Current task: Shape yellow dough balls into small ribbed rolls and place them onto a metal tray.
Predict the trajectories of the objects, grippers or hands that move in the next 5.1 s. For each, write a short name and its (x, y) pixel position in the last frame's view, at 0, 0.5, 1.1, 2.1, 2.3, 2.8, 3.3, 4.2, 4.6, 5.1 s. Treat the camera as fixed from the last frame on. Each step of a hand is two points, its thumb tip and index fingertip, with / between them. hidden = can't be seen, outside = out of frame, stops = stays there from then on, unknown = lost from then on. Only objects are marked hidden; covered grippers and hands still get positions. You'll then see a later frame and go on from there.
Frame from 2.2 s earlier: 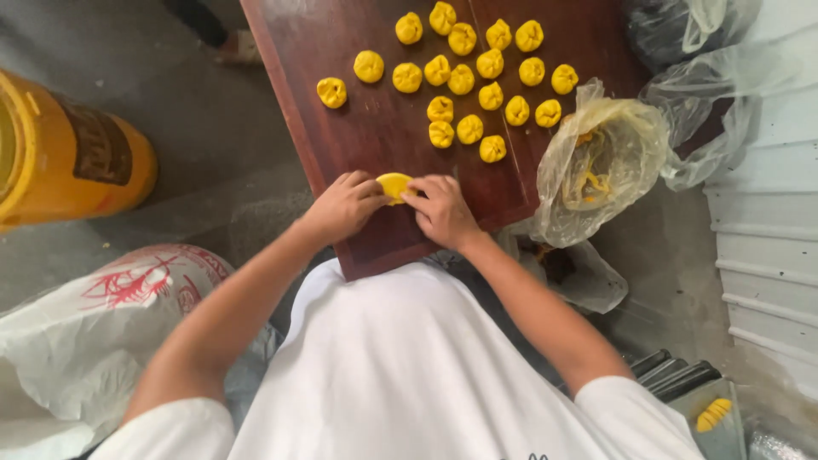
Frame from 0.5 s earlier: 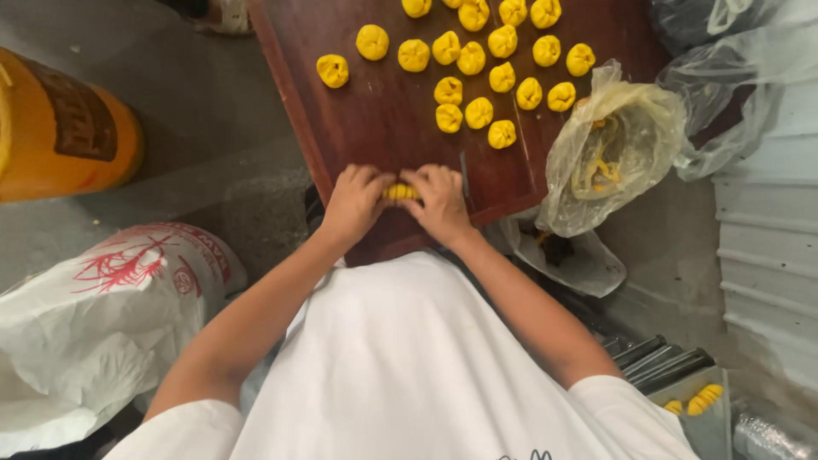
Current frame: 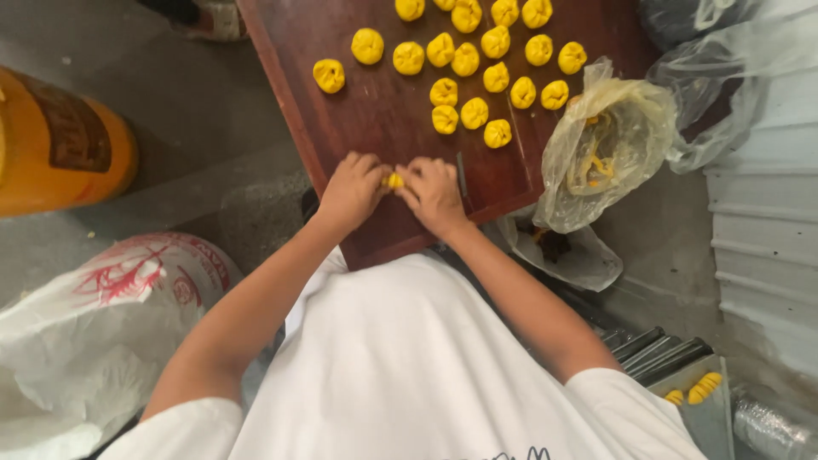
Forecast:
yellow dough piece: (394, 181) (410, 191) outside (762, 442) stops
yellow dough piece: (329, 75) (329, 75) (329, 75) (329, 75) (366, 105) (407, 148) (409, 182) (420, 198) (444, 232) (444, 232)
left hand: (387, 189)/(389, 171) (390, 176)/(390, 139) (358, 164)/(367, 141) (369, 165)/(376, 146) (391, 144)/(395, 115) (400, 161)/(411, 152) (403, 192)/(398, 176) (407, 195)/(408, 179) (393, 219)/(398, 206) (399, 234)/(410, 211)
right hand: (399, 195)/(398, 167) (406, 202)/(407, 183) (692, 378)/(699, 381) (701, 373)/(729, 381) (687, 415)/(713, 417) (600, 293)/(608, 283) (427, 196)/(427, 173) (419, 191)/(420, 180) (447, 205)/(448, 183) (458, 209)/(456, 174)

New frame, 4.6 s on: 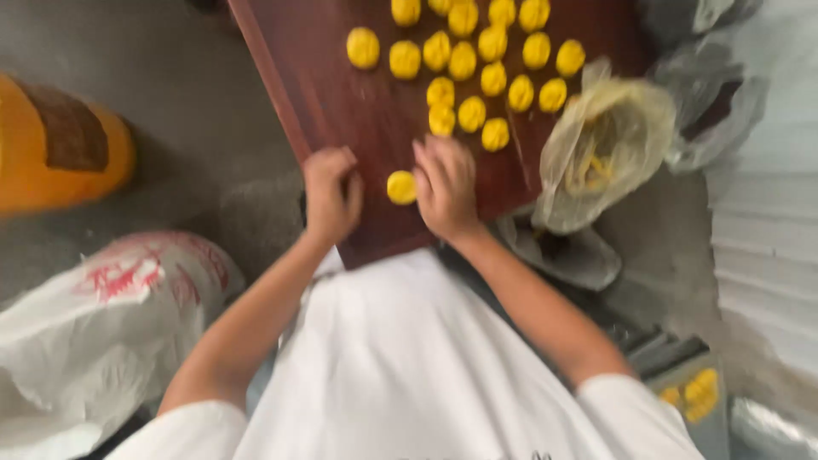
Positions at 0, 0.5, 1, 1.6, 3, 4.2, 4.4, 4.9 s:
yellow dough piece: (403, 188) (403, 188) (406, 193) (419, 195) (415, 188) (420, 181) (419, 182) (417, 187)
small thin metal blade: (477, 179) (477, 179) (477, 179) (477, 179) (487, 208) (434, 184) (427, 199) (417, 182)
left hand: (361, 192)/(364, 177) (368, 210)/(379, 185) (356, 196)/(349, 166) (367, 188)/(362, 157) (399, 224)/(402, 171) (404, 227)/(406, 178) (401, 225)/(402, 176) (398, 215)/(396, 171)
right hand: (416, 178)/(417, 154) (430, 184)/(429, 147) (398, 234)/(411, 185) (381, 244)/(395, 189) (476, 203)/(479, 196) (427, 203)/(428, 180) (426, 220)/(426, 196) (413, 208)/(416, 184)

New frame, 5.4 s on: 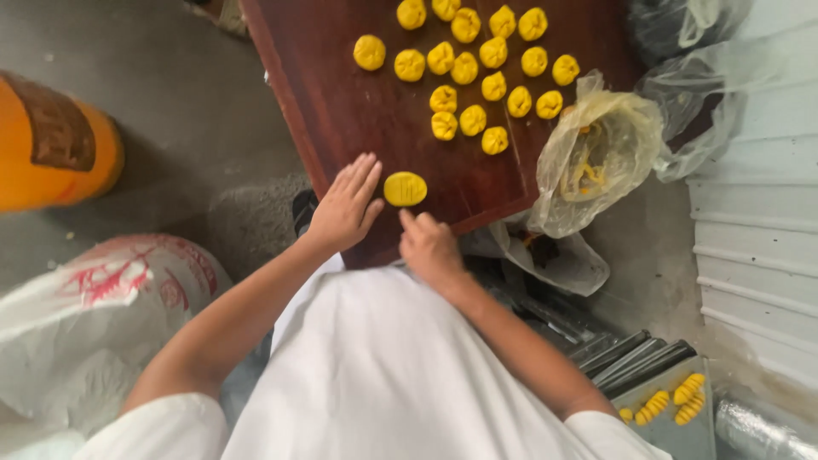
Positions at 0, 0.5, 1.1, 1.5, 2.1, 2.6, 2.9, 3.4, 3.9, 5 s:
yellow dough piece: (405, 189) (403, 193) (402, 173) (399, 180) (395, 178) (396, 203) (395, 196) (395, 203) (393, 202) (644, 365)
small thin metal blade: (403, 210) hidden hidden hidden hidden hidden hidden hidden (466, 191) (466, 191)
left hand: (382, 207)/(378, 166) (393, 194)/(394, 179) (389, 173)/(393, 142) (388, 181)/(386, 172) (389, 175)/(392, 171) (385, 215)/(389, 185) (389, 202)/(388, 184) (392, 209)/(386, 188) (381, 221)/(385, 190) (362, 177)/(366, 154)
right hand: (406, 226)/(403, 202) (415, 192)/(415, 176) (418, 176)/(407, 157) (400, 179)/(407, 167) (399, 178)/(399, 165) (397, 218)/(398, 194) (395, 208)/(395, 184) (395, 211)/(398, 191) (394, 216)/(400, 186) (651, 356)/(652, 358)

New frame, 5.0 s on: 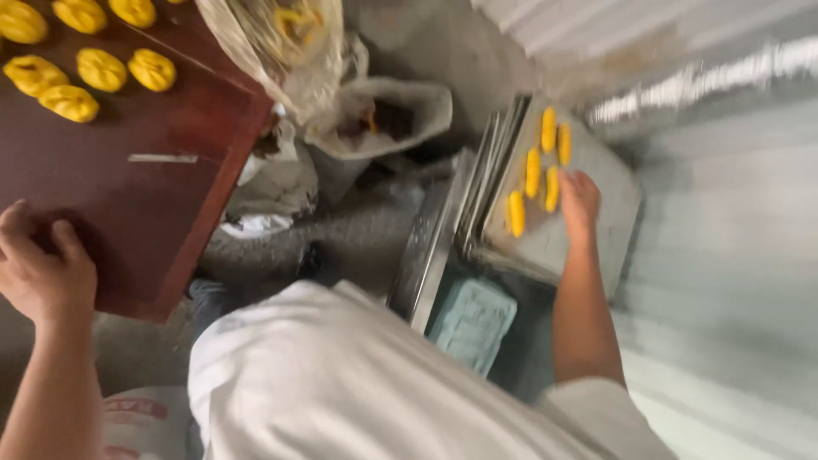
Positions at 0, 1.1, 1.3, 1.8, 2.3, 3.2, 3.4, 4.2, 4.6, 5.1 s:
yellow dough piece: (552, 189) (541, 229) (520, 237) stops
yellow dough piece: (69, 103) (69, 103) (69, 103) (147, 110) (96, 163) (127, 209) (131, 207) (146, 202) (143, 189) (147, 198)
small thin metal blade: (162, 158) (162, 158) (162, 158) (162, 158) (209, 132) (138, 128) stops
left hand: (61, 235)/(27, 213) (107, 221)/(87, 201) (102, 215)/(71, 191) (146, 116)/(136, 109) (108, 193)/(98, 168) (138, 225)/(58, 193) (80, 227)/(10, 220) (129, 244)/(112, 201) (164, 228)/(163, 189) (138, 246)/(151, 205)
right hand: (563, 175)/(569, 175) (578, 231)/(587, 236) (594, 249)/(621, 242) (276, 188)/(269, 177) (252, 150)/(237, 134) (136, 183)/(112, 156) (53, 201)/(13, 144) (179, 221)/(158, 174) (207, 165)/(201, 130) (215, 170)/(206, 143)

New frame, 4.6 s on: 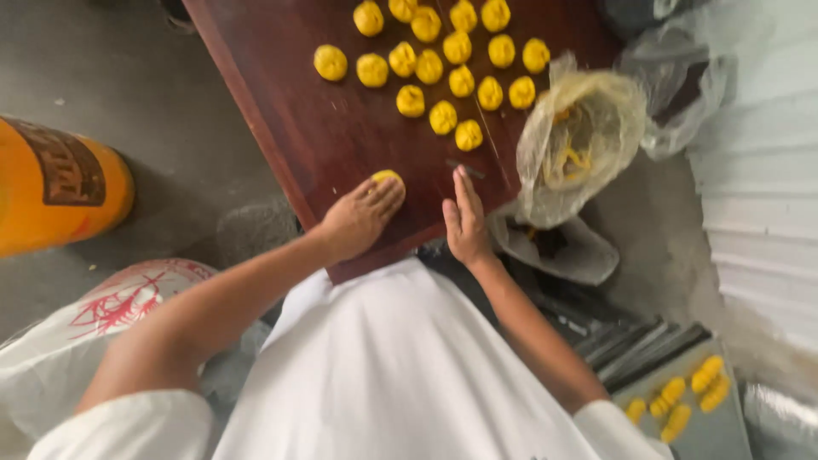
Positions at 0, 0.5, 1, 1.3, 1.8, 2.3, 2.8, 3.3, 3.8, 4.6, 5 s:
small thin metal blade: (467, 169) (467, 169) (466, 176) (485, 186) (432, 188) (409, 197) (402, 194) (392, 194) hidden hidden hidden
left hand: (381, 222)/(399, 194) (357, 224)/(385, 201) (352, 227)/(377, 201) (371, 222)/(395, 198) (394, 218)/(415, 191) (371, 210)/(385, 179) (365, 199)/(377, 169) (364, 195)/(372, 165) (369, 196)/(368, 163) (353, 215)/(370, 202) (373, 198)/(373, 191)
right hand: (449, 202)/(458, 173) (452, 209)/(457, 186) (474, 185)/(482, 182) (476, 188)/(482, 173) (436, 211)/(436, 188) (410, 219)/(407, 199) (406, 217)/(403, 195) (394, 216)/(391, 194) (423, 221)/(415, 201) (404, 207)/(392, 195) (389, 196)/(391, 190)

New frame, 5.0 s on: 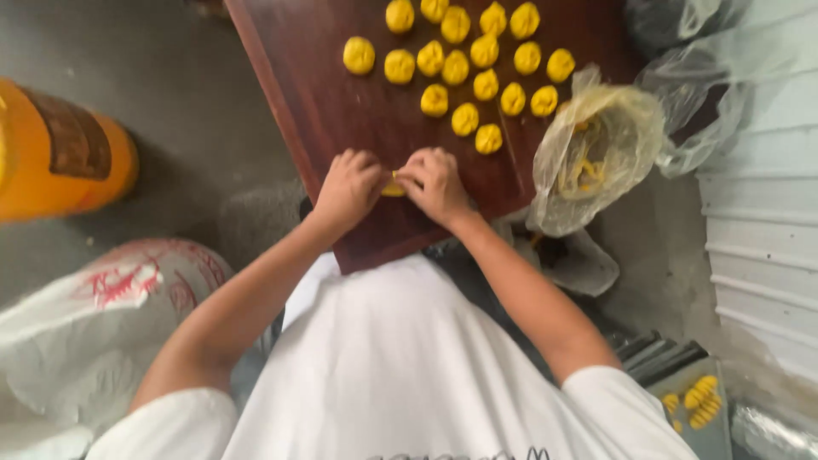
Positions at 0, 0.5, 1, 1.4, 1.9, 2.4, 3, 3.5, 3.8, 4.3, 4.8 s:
yellow dough piece: (394, 184) (392, 181) (393, 196) (393, 190) (387, 192) (406, 202) (706, 424) (687, 440) (687, 440) (687, 440) hidden
yellow dough piece: (358, 55) (358, 55) (358, 55) (358, 55) (358, 55) (358, 55) (358, 55) (358, 55) (358, 55) (423, 188) (421, 220)
left hand: (383, 185)/(384, 177) (387, 192)/(386, 174) (384, 209)/(385, 201) (382, 200)/(386, 171) (386, 201)/(384, 178) (391, 203)/(400, 166) (377, 163)/(386, 140) (402, 170)/(402, 147) (396, 108)/(385, 73) (418, 205)/(419, 203) (423, 241)/(419, 188)
right hand: (399, 184)/(402, 178) (395, 190)/(396, 170) (396, 207)/(403, 198) (391, 202)/(397, 170) (392, 205)/(395, 179) (402, 222)/(407, 202) (649, 397)/(662, 402) (625, 421)/(639, 417) outside (594, 303)/(602, 293) (457, 191)/(469, 169)

